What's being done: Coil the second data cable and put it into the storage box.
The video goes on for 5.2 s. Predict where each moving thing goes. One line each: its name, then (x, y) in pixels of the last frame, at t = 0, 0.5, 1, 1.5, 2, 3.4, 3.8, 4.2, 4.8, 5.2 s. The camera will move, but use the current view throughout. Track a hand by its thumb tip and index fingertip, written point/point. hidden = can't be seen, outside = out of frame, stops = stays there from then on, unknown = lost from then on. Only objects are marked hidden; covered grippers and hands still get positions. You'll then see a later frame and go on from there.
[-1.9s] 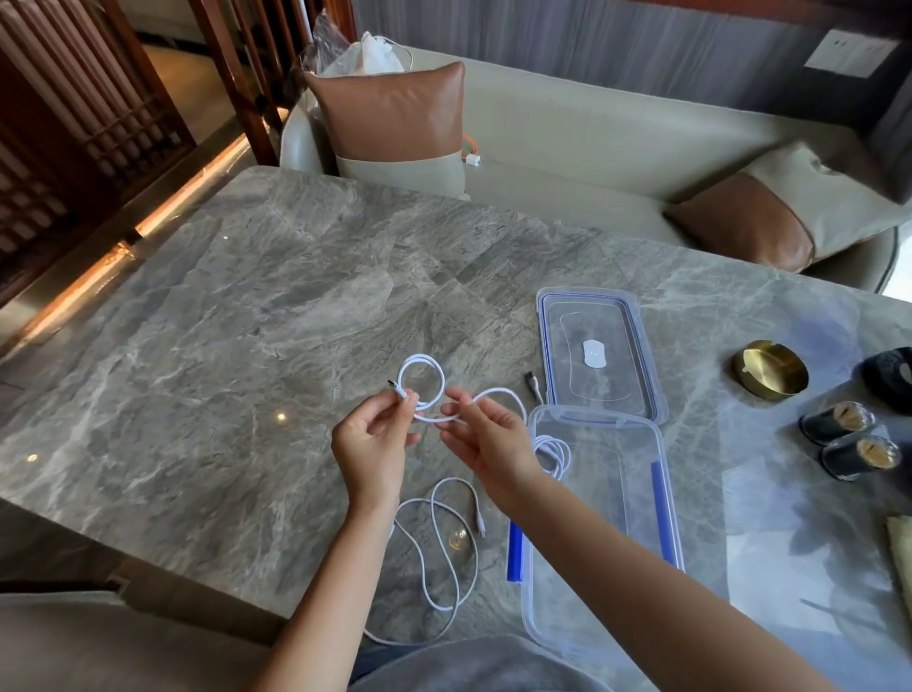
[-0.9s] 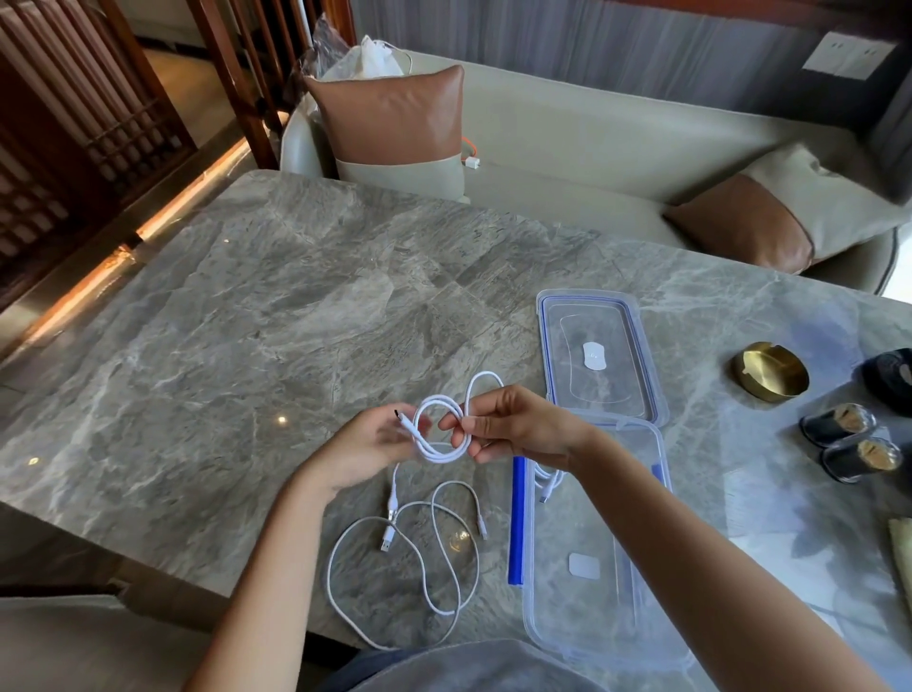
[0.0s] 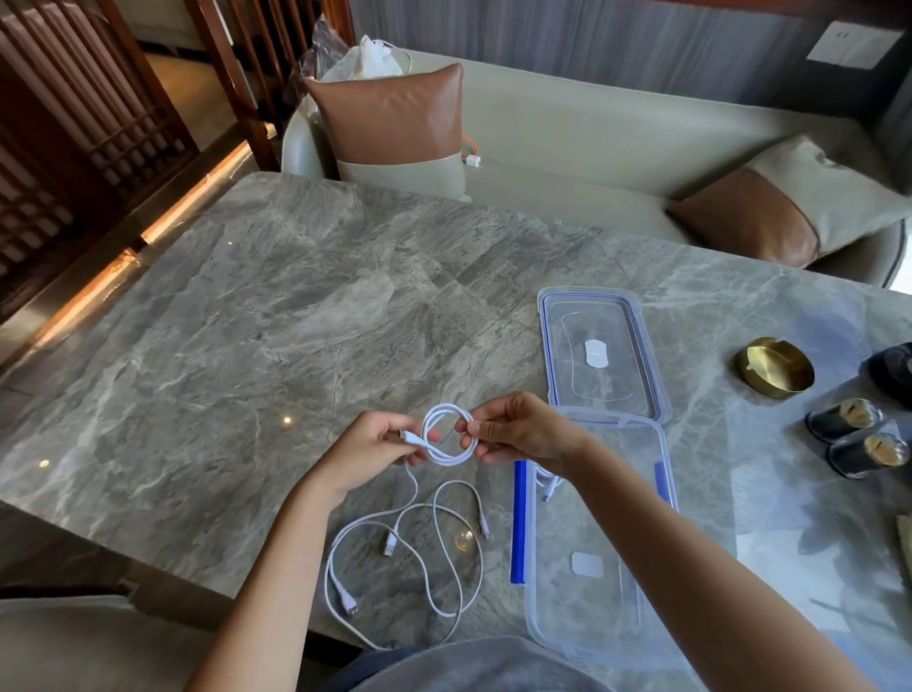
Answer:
white data cable: (447, 435) (455, 396) (442, 400) (411, 370) (430, 372) (434, 433) (453, 432) (449, 417) (451, 403) (459, 402)
left hand: (419, 445)/(443, 440) (422, 414)/(433, 412) (416, 397)/(431, 391) (390, 378)/(404, 373) (407, 380)/(420, 372) (420, 394)/(443, 380) (414, 418)/(426, 437) (424, 431)/(435, 419) (446, 424)/(454, 430) (439, 445)/(452, 440)
right hand: (464, 427)/(457, 431) (472, 401)/(464, 403) (456, 410)/(448, 410) (423, 421)/(387, 450) (454, 391)/(444, 387) (451, 417)/(437, 430) (466, 412)/(457, 425) (470, 397)/(462, 408) (470, 391)/(458, 398) (478, 388)/(465, 395)

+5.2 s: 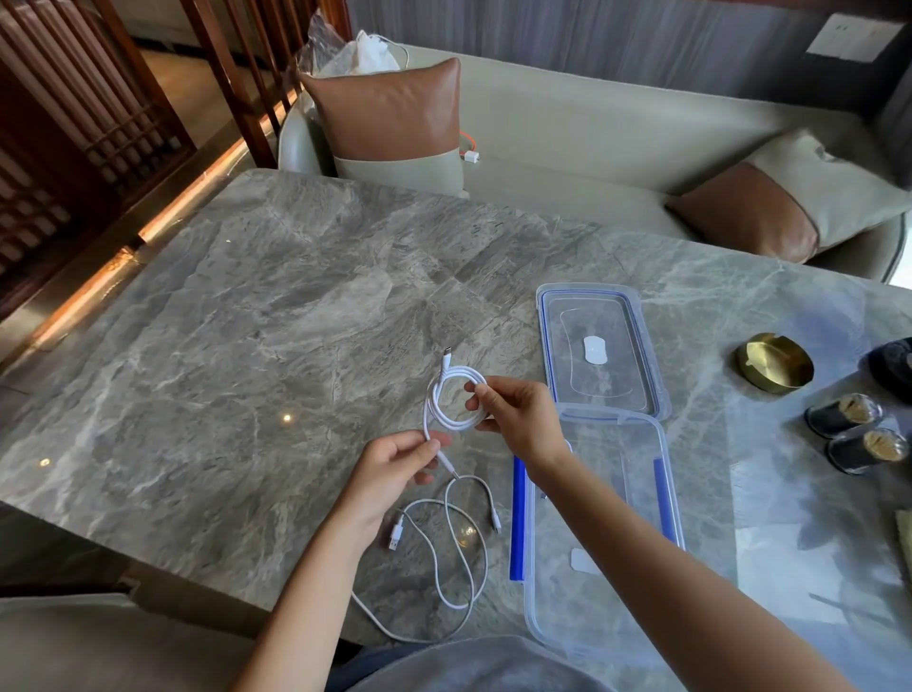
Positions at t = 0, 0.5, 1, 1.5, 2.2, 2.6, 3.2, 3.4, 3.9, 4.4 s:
white data cable: (457, 399) (442, 400) (437, 411) (455, 400) (462, 402) (474, 425) (487, 440) (501, 435) (580, 454) (613, 461)
left hand: (437, 443)/(451, 437) (429, 409)/(421, 414) (425, 406)/(413, 414) (447, 417)/(459, 409) (442, 406)/(461, 410) (453, 422)/(469, 434) (466, 437)/(483, 437) (482, 433)/(497, 433) (540, 448)/(542, 444) (525, 462)/(529, 455)
right hand: (476, 386)/(463, 392) (468, 393)/(455, 401) (460, 404)/(447, 406) (473, 399)/(458, 400) (481, 391)/(468, 395) (474, 383)/(464, 383) (488, 401)/(483, 399) (501, 426)/(491, 430) (580, 449)/(563, 446) (609, 464)/(603, 466)

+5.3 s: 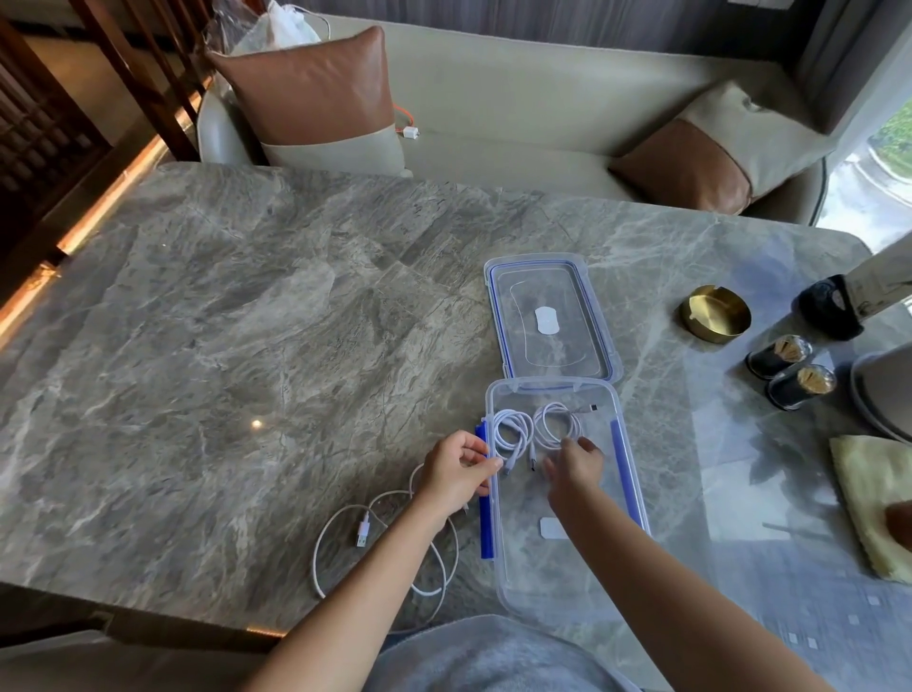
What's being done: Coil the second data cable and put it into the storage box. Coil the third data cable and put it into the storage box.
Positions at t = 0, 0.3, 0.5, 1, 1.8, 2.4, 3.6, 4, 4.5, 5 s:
white data cable: (382, 549) (382, 549) (382, 549) (392, 556) (359, 498) (383, 452) (372, 428) (376, 419) (395, 424) (406, 446)
left hand: (498, 458)/(486, 452) (498, 460)/(491, 459) (461, 451)/(458, 447) (425, 461)/(422, 456) (399, 438)/(412, 434) (394, 421)/(405, 409) (382, 440)/(396, 456) (382, 434)/(392, 453) (408, 431)/(396, 377) (429, 454)/(398, 428)
right hand: (563, 444)/(575, 437) (558, 441)/(562, 438) (537, 422)/(542, 409) (419, 451)/(418, 444) (439, 409)/(433, 412) (398, 427)/(416, 424) (417, 417)/(402, 417) (421, 420)/(401, 431) (434, 435)/(416, 432) (454, 434)/(431, 440)

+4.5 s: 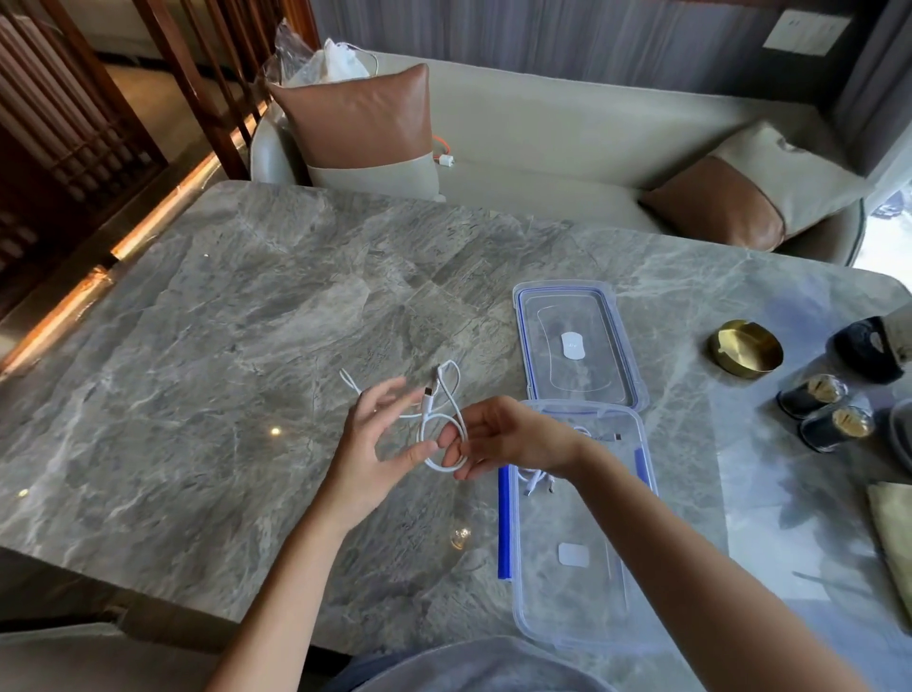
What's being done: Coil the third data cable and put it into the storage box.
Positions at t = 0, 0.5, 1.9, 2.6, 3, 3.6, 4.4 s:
white data cable: (440, 427) (449, 448) (417, 410) (435, 449) (436, 431) (434, 428) (445, 443)
left hand: (436, 442)/(427, 390) (456, 466)/(426, 440) (400, 414)/(424, 424) (408, 442)/(420, 464) (411, 422)/(422, 445) (409, 389)/(443, 403) (411, 441)/(423, 444)
right hand: (460, 449)/(442, 445) (480, 449)/(457, 454) (422, 454)/(405, 463) (438, 414)/(437, 441) (442, 413)/(425, 412) (453, 415)/(461, 425) (462, 416)/(458, 437)

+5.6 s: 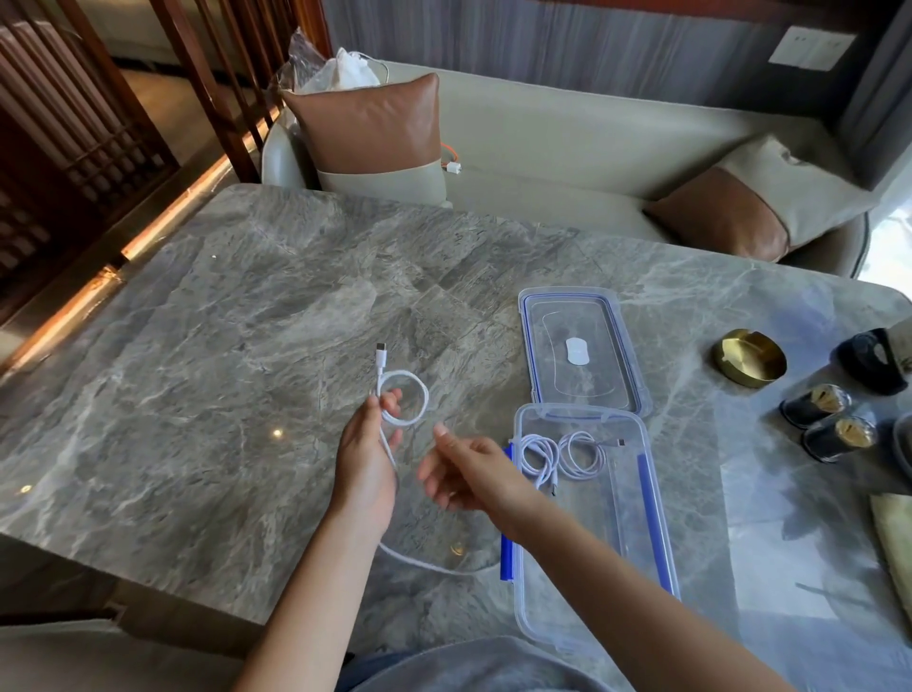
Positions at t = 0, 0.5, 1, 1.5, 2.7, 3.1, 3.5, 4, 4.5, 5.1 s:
white data cable: (402, 402) (391, 388) (428, 411) (423, 438) (441, 444) (446, 435) (453, 416) (444, 418) (421, 408) (423, 405)
left hand: (375, 395)/(396, 406) (371, 389)/(399, 408) (398, 405)/(417, 436) (400, 416)/(411, 452) (401, 441)/(417, 433) (408, 443)/(418, 428) (443, 445)/(457, 430) (433, 426)/(446, 425) (401, 413)/(412, 402) (403, 414)/(419, 407)
right hand: (430, 421)/(415, 473) (422, 412)/(381, 429) (440, 411)/(423, 420) (437, 420)/(426, 433) (454, 423)/(447, 436) (462, 414)/(449, 425) (466, 396)/(450, 402) (456, 401)/(442, 406) (443, 414)/(438, 396) (465, 403)/(441, 409)

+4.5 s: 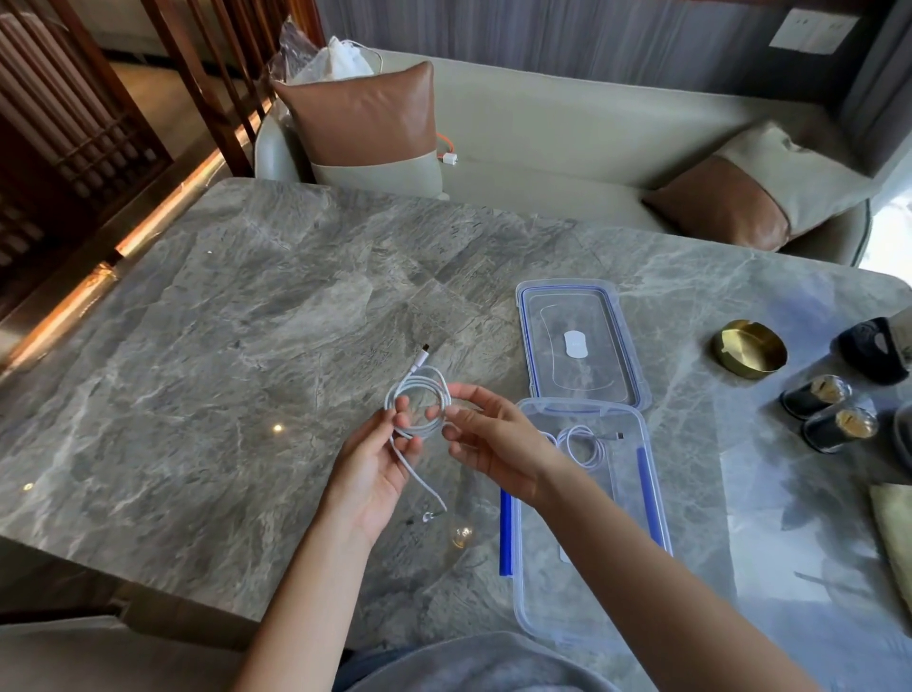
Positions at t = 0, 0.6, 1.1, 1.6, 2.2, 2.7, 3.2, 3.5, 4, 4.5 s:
white data cable: (418, 405) (419, 402) (435, 432) (396, 409) (432, 426) (456, 446) (427, 427) (416, 420) (422, 421) (454, 439)
left hand: (397, 411)/(408, 399) (400, 411)/(415, 404) (410, 427)/(429, 434) (374, 414)/(388, 412) (419, 423)/(435, 428) (438, 435)/(455, 446) (404, 429)/(417, 435) (394, 416)/(403, 410) (401, 411)/(414, 413) (438, 428)/(455, 425)
right hand: (440, 411)/(434, 393) (462, 399)/(438, 405) (457, 414)/(440, 424) (461, 404)/(457, 424) (455, 420)/(460, 430) (452, 425)/(439, 439) (499, 389)/(494, 395) (480, 397)/(467, 415) (464, 429)/(463, 447) (445, 434)/(439, 441)

